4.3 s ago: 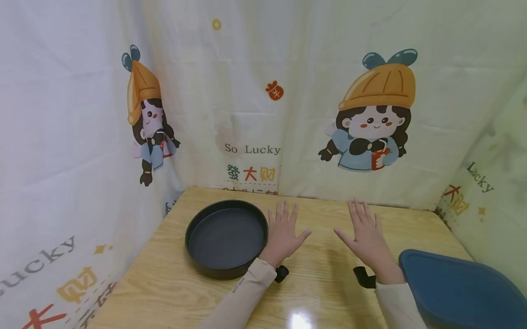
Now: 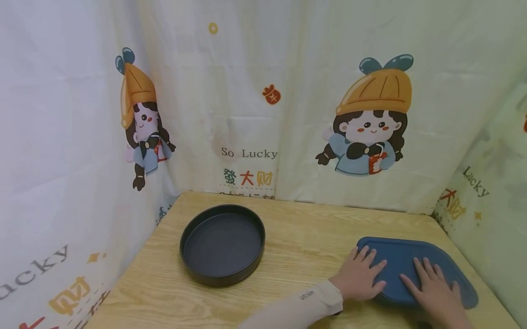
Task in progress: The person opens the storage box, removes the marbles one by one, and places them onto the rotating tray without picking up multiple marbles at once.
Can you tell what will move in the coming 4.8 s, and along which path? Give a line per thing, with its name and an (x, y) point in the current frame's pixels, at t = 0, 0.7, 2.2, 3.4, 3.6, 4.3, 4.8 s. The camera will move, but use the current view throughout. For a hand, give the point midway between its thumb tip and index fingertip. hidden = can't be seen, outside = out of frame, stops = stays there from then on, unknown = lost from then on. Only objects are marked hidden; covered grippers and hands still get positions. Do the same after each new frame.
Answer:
blue storage box: (408, 306) (386, 290) (334, 277) (324, 283) (327, 285) (319, 284) (314, 282)
blue box lid: (413, 270) (387, 257) (337, 241) (320, 241) stops
left hand: (391, 276) (367, 263) (327, 247) (320, 254) (324, 261) unknown
right hand: (412, 272) (386, 255) unknown

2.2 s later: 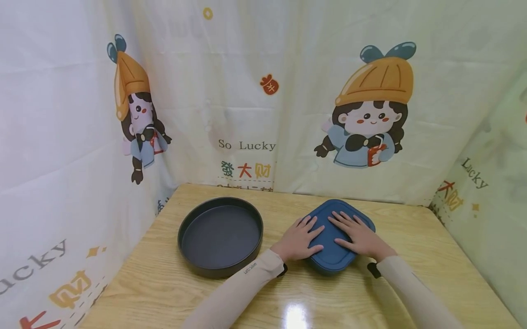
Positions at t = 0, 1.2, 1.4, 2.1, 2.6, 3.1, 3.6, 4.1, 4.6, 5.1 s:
blue storage box: (332, 270) (322, 276) (325, 278) (316, 277) (312, 275) hidden hidden hidden (304, 269) hidden
blue box lid: (335, 234) (318, 234) (317, 234) (317, 235) (317, 234) (319, 233) (320, 233) (319, 232) (320, 230) (321, 226)
left hand: (325, 240) (318, 247) (322, 254) unknown

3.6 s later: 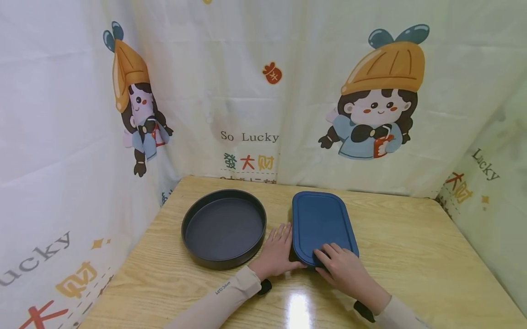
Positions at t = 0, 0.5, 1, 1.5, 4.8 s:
blue storage box: hidden hidden (308, 262) hidden (324, 231)
right hand: (317, 265) (318, 268) (319, 263) (322, 250) unknown

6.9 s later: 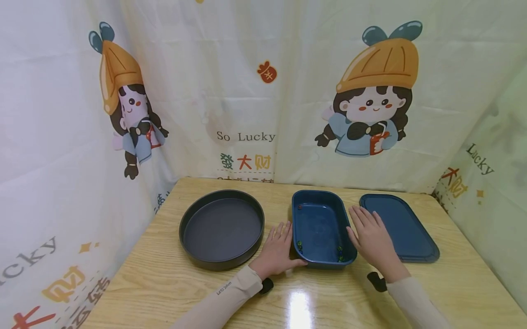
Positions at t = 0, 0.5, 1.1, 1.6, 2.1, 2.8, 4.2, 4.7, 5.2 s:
right hand: (351, 221) (347, 217) (343, 210) stops

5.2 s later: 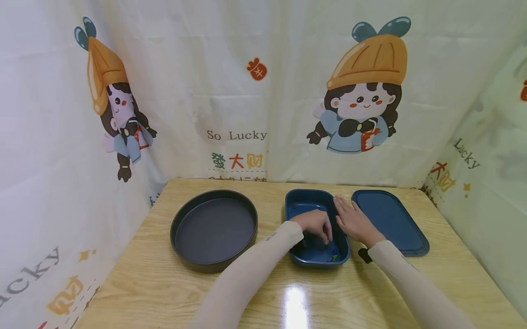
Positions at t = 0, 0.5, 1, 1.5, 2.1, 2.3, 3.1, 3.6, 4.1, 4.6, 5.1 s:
green glass marble: hidden (322, 234) (287, 218) (248, 208) (235, 216) (234, 217) (232, 216) (222, 206) stops
left hand: (330, 245) (324, 238) (288, 220) (248, 209) (235, 219) (233, 219) (231, 219) (238, 196) (295, 200) (332, 227) (337, 245)

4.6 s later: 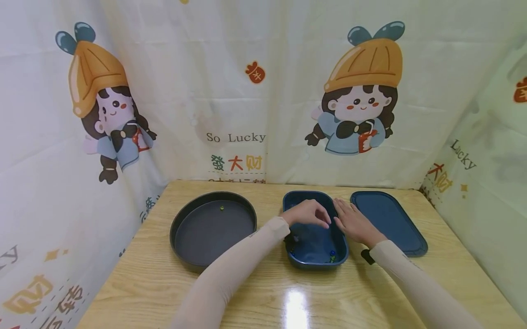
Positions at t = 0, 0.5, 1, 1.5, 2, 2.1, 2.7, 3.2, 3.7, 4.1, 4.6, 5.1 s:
blue glass marble: (333, 253) (333, 253) (333, 253) (333, 252) (333, 252) (332, 249) (323, 231) (303, 223) (265, 216) (243, 213) (236, 214) (237, 216)
left hand: (330, 228) (335, 246) (335, 253) (335, 259) (335, 254) (334, 252) (328, 235) (305, 227) (266, 219) (242, 215) (235, 216) (235, 219)

